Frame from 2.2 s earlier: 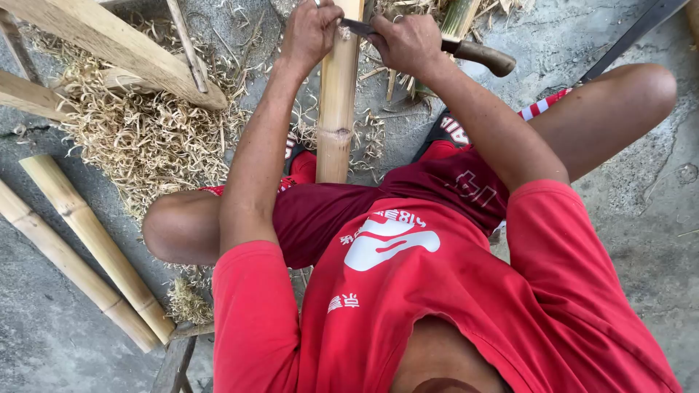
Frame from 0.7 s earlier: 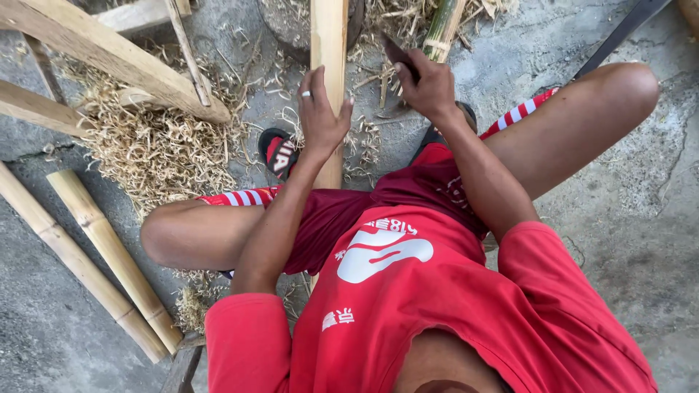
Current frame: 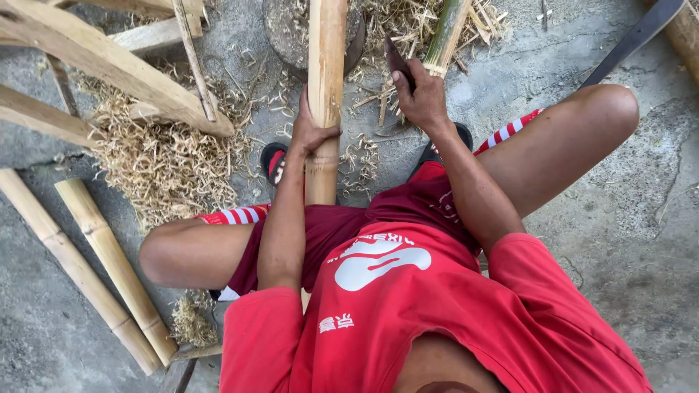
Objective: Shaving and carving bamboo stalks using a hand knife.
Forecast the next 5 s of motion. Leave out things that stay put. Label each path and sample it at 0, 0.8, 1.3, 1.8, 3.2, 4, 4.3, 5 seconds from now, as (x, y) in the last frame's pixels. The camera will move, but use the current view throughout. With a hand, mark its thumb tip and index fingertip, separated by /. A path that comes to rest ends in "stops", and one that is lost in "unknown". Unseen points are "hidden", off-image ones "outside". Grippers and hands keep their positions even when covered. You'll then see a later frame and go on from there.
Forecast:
wooden-handled knife: (415, 90) outside outside hidden outside outside outside outside
long pale bamboo stalk: (323, 131) (351, 109) (351, 109) (351, 109) (356, 81) (377, 101) (370, 103) (351, 27)
left hand: (340, 131)/(303, 81) outside outside unknown
right hand: (394, 72)/(402, 72) outside outside unknown

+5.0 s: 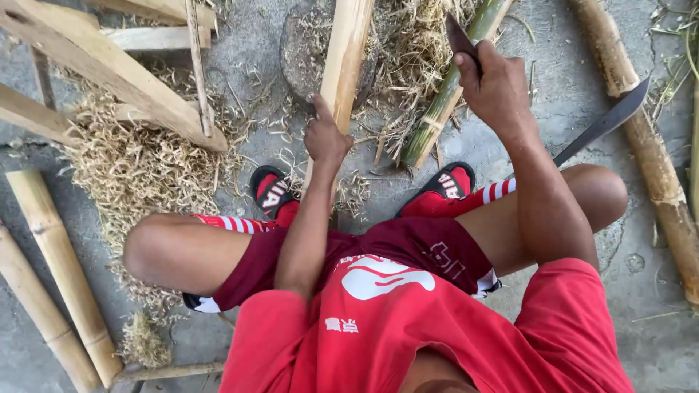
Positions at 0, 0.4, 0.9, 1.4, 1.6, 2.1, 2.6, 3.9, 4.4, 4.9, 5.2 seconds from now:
wooden-handled knife: (486, 74) (475, 78) outside outside outside (465, 2) (449, 47) (444, 56) (435, 95) (429, 123) (421, 141)
long pale bamboo stalk: (325, 158) (342, 155) (348, 148) (348, 148) (348, 148) (348, 148) (336, 149) (336, 182) stops
left hand: (350, 141)/(313, 98) (370, 113)/(328, 76) outside outside outside (369, 16)/outside (364, 90)/(332, 76) (353, 35)/(357, 35) (351, 72)/(348, 73) (346, 106)/(345, 105) (343, 126)/(340, 120)
right hand: (456, 56)/(471, 71) (431, 52)/(444, 62) outside outside outside (405, 7)/(422, 7) (402, 17)/(418, 23) (386, 51)/(402, 49) (378, 85)/(393, 83) (371, 117)/(391, 117) (366, 135)/(386, 134)

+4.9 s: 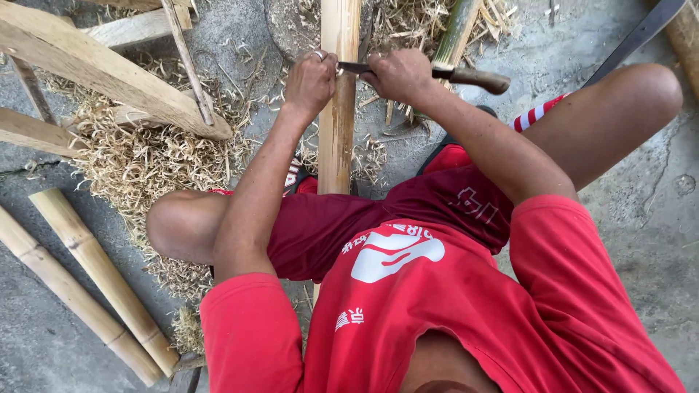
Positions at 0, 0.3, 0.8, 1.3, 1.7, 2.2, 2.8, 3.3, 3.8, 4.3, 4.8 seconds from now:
wooden-handled knife: (426, 72) (420, 95) (412, 128) (408, 156) (403, 176) outside outside outside (432, 22) (426, 71) (418, 119)
left hand: (332, 66)/(330, 66) (331, 90)/(328, 83) (323, 128)/(324, 119) (324, 162)/(321, 158) (330, 189)/(324, 188) outside outside outside (337, 4)/(332, 4) (332, 58)/(329, 61) (328, 114)/(328, 108)
right hand: (361, 76)/(383, 72) (358, 98)/(379, 93) (354, 132)/(374, 127) (351, 162)/(368, 156) (355, 184)/(363, 175) outside outside outside (368, 21)/(385, 13) (363, 74)/(383, 68) (360, 121)/(379, 115)

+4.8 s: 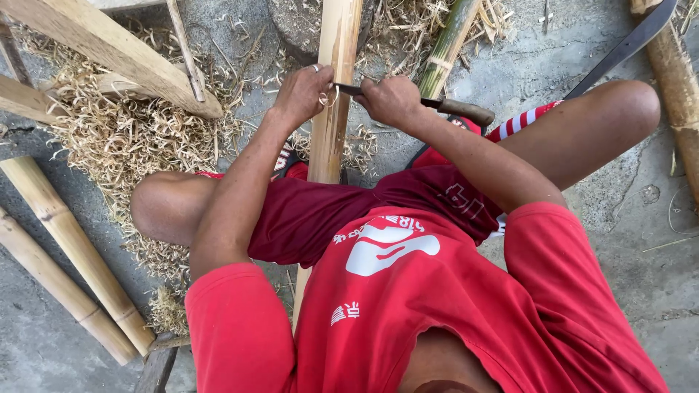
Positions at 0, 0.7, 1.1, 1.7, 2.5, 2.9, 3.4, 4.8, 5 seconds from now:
wooden-handled knife: (415, 102) (403, 139) (400, 148) (431, 17) outside outside outside outside (427, 19)
left hand: (324, 89)/(324, 83) (317, 129)/(318, 127) (317, 147)/(322, 138) outside outside outside outside outside (335, 2)/(330, 13)
right hand: (356, 99)/(376, 95) (347, 141)/(363, 135) (345, 151)/(360, 143) outside/(386, 6) outside outside outside outside (361, 21)/(381, 16)

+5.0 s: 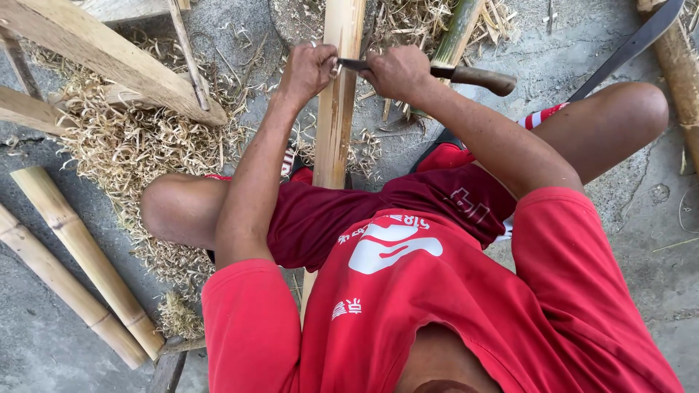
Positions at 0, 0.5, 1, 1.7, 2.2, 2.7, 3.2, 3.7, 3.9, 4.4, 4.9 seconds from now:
wooden-handled knife: (428, 70) (414, 117) (410, 153) (421, 114) (434, 32) (440, 24) (431, 60) (424, 95) (420, 109) (411, 152) (434, 71)
left hand: (337, 54)/(332, 64) (323, 103)/(328, 107) (322, 148)/(326, 149) (315, 70)/(321, 75) outside outside (336, 33)/(337, 33) (328, 76)/(330, 72) (329, 99)/(325, 92) (322, 160)/(318, 157) (324, 38)/(322, 26)
right hand: (363, 73)/(383, 67) (353, 119)/(373, 115) (350, 157)/(368, 151) (372, 100)/(383, 105) (372, 15)/(387, 15) (372, 13)/(387, 8) (365, 52)/(382, 47) (359, 89)/(378, 85) (356, 107)/(376, 102) (349, 162)/(366, 154) (373, 56)/(390, 57)

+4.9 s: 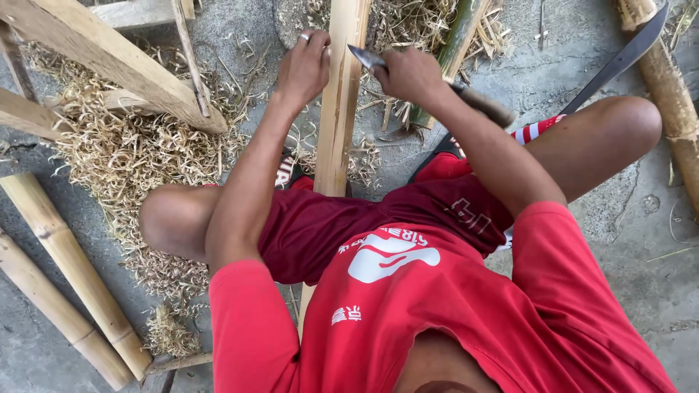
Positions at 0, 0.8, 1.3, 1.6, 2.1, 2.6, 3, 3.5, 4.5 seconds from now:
wooden-handled knife: (433, 83) (431, 51) (425, 101) (422, 122) (413, 151) (408, 170) (424, 100) (436, 41) (416, 130)
left hand: (327, 51)/(325, 40) (338, 30)/(338, 32) (335, 76)/(335, 78) (333, 99)/(333, 99) (328, 134)/(326, 134) (316, 171)/(325, 171) (334, 82)/(330, 85) (345, 11)/(340, 13) (333, 107)/(329, 108)
right hand: (374, 69)/(390, 69) (367, 48)/(383, 41) (362, 93)/(380, 88) (360, 116)/(377, 112) (354, 148)/(372, 145) (351, 182)/(365, 173) (361, 98)/(379, 99) (372, 32)/(386, 29) (356, 125)/(375, 121)

